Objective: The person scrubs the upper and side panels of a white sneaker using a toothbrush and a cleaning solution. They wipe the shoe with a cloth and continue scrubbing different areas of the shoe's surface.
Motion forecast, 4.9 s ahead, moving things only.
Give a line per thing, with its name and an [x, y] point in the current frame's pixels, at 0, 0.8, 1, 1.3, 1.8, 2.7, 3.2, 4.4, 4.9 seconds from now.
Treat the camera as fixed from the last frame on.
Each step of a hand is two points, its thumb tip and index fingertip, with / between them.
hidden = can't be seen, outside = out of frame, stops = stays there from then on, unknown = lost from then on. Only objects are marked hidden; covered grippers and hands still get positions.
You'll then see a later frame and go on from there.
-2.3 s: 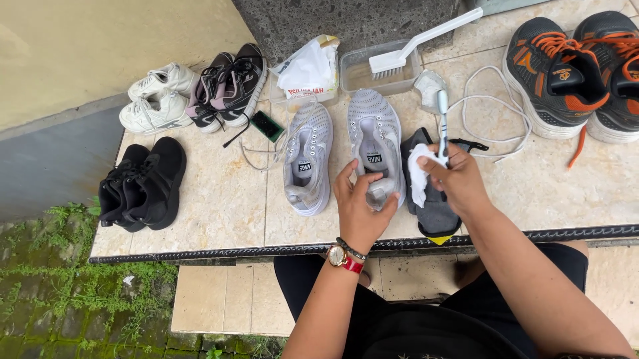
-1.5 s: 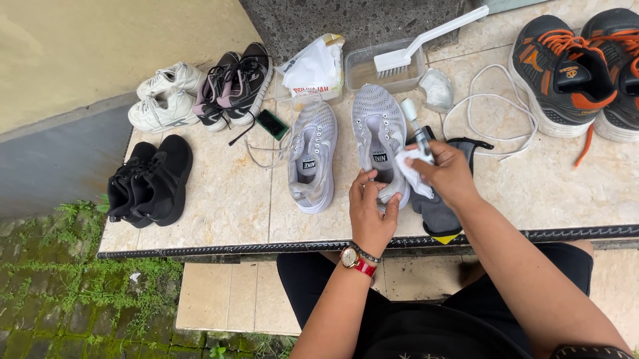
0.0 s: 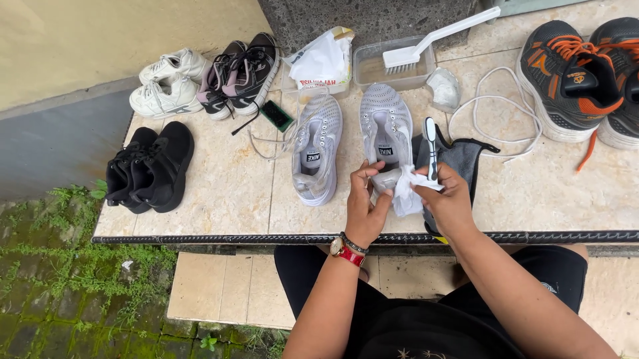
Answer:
white-grey Nike sneaker: [386, 143] [385, 143] [386, 142] [385, 143] [382, 143] [387, 157] [386, 164] stops
toothbrush: [432, 156] [473, 99] [464, 100] [462, 93] [456, 99] [433, 207] [409, 192] [410, 189] [415, 199]
crumpled white wipe: [409, 189] [431, 182] stops
left hand: [390, 190]/[378, 176] [388, 185]/[381, 175] [389, 186]/[380, 176] [390, 187]/[380, 177] [387, 189]/[380, 176] [395, 171]/[394, 160] [369, 164]/[373, 153] [360, 164]/[367, 156] [371, 169]/[376, 161]
right hand: [413, 186]/[416, 175] [480, 121]/[484, 110] [474, 112]/[473, 104] [472, 103]/[468, 98] [467, 106]/[460, 102] [442, 228]/[437, 203] [424, 218]/[416, 192] [427, 214]/[418, 190] [433, 227]/[424, 202]

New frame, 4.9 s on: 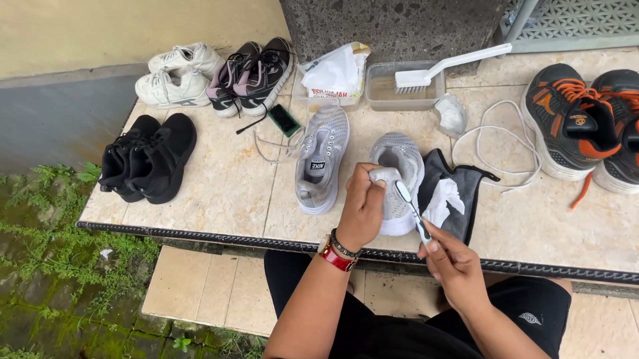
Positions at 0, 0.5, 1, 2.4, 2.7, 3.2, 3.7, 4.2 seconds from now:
white-grey Nike sneaker: [396, 182] [403, 185] [383, 168] [384, 160] [397, 167] [376, 162] stops
toothbrush: [416, 216] [413, 208] [455, 229] [469, 223] [470, 223] [475, 203] [470, 121] [464, 119]
left hand: [378, 182]/[383, 175] [382, 189]/[387, 186] [349, 189]/[342, 185] [386, 217]/[371, 194] [390, 226]/[395, 210] [395, 209]/[364, 192] [396, 216]/[366, 189] [398, 215]/[366, 188]
right hand: [431, 246]/[425, 220] [428, 239]/[420, 213] [462, 248]/[455, 234] [471, 240]/[464, 228] [472, 240]/[464, 226] [481, 222]/[477, 211] [481, 138]/[477, 124] [472, 130]/[469, 122]

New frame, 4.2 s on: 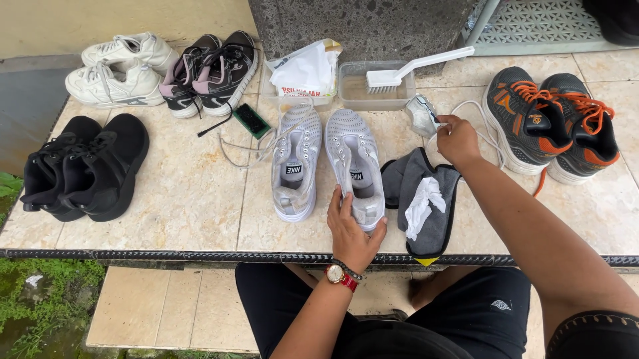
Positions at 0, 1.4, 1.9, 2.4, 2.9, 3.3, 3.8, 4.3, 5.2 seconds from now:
toothbrush: [435, 119] [435, 127] [436, 130] [438, 129] [434, 132] [433, 128] [431, 124] [434, 127] [431, 132]
right hand: [443, 130]/[439, 122] [449, 141]/[442, 134] [447, 139]/[441, 132] [453, 140]/[445, 130] [447, 142]/[440, 133] [445, 138]/[438, 130] [442, 135]/[436, 127] [450, 140]/[442, 132] [447, 144]/[439, 136]

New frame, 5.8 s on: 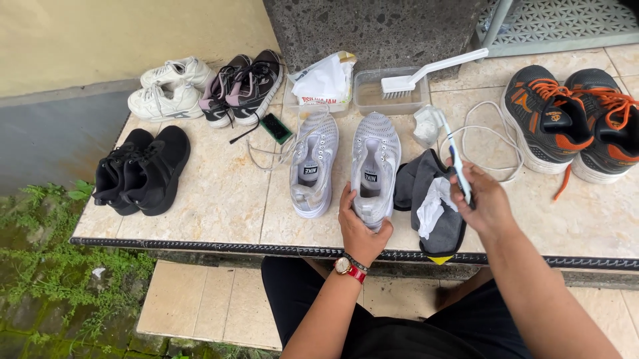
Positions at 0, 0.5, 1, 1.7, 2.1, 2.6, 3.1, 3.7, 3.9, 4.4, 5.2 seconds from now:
white-grey Nike sneaker: [374, 168] [361, 163] [362, 160] [361, 161] [378, 159] [384, 160] [392, 166] [393, 167] [393, 167] [387, 164] [385, 157]
toothbrush: [456, 160] [448, 172] [447, 171] [445, 171] [445, 171] [446, 171] [448, 174] stops
left hand: [385, 220]/[355, 192] [341, 194]/[328, 188] [337, 192]/[327, 187] [339, 194]/[328, 189] [390, 200]/[352, 181] [369, 218]/[365, 189] [370, 215]/[378, 196] [369, 216]/[377, 196] [368, 216]/[377, 196] [397, 215]/[371, 187] [368, 177]/[374, 140]
right hand: [467, 173]/[451, 164] [457, 186]/[445, 178] [455, 186]/[444, 175] [453, 188]/[443, 177] [455, 189]/[445, 179] [452, 188]/[443, 179] [457, 190]/[447, 179] [459, 193]/[451, 180] stops

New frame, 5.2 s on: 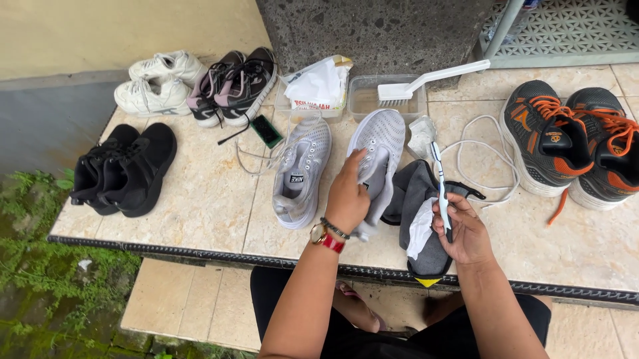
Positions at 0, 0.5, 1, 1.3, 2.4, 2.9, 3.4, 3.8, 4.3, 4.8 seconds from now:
white-grey Nike sneaker: [376, 168] [376, 182] [366, 208] [362, 206] [363, 195] stops
toothbrush: [442, 190] [442, 194] [447, 192] [447, 192] [446, 188] [405, 210] [394, 219] [393, 215] [392, 208] [389, 203]
left hand: [358, 187]/[365, 149] [342, 203]/[352, 168] [336, 216]/[355, 187] [328, 201]/[345, 180] [357, 187]/[357, 183] [357, 182]/[358, 177] [362, 182]/[365, 179] [361, 181]/[367, 189] [363, 182]/[369, 178] [363, 180]/[367, 178]
right hand: [450, 210]/[444, 196] [450, 215]/[444, 200] [454, 214]/[447, 197] [455, 214]/[446, 197] [453, 209]/[446, 194] [419, 232]/[409, 209] [407, 242]/[401, 219] [407, 242]/[400, 221] [407, 235]/[400, 211] [399, 232]/[394, 207]

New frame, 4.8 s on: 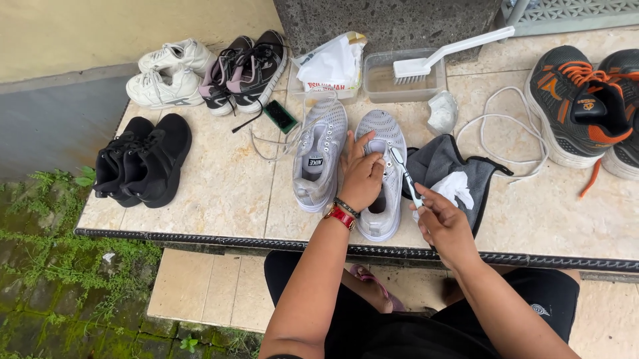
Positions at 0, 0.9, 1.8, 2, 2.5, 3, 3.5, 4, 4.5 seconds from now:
toothbrush: [410, 183] [401, 183] [403, 191] [401, 174] [400, 181] [400, 193] [403, 186] [404, 175] [406, 180]
left hand: [382, 162]/[386, 160] [378, 162]/[383, 157] [376, 164]/[383, 153] [372, 167]/[384, 154] [385, 180]/[387, 159] [387, 181]/[387, 156] [386, 180]/[386, 154] [385, 176]/[385, 156] [380, 168]/[383, 167]
right hand: [422, 212]/[416, 187] [415, 217]/[410, 191] [417, 223]/[409, 198] [413, 202]/[407, 179] [414, 214]/[406, 190] [415, 224]/[408, 199] [417, 217]/[409, 191] [417, 203]/[410, 182] [419, 204]/[413, 183]

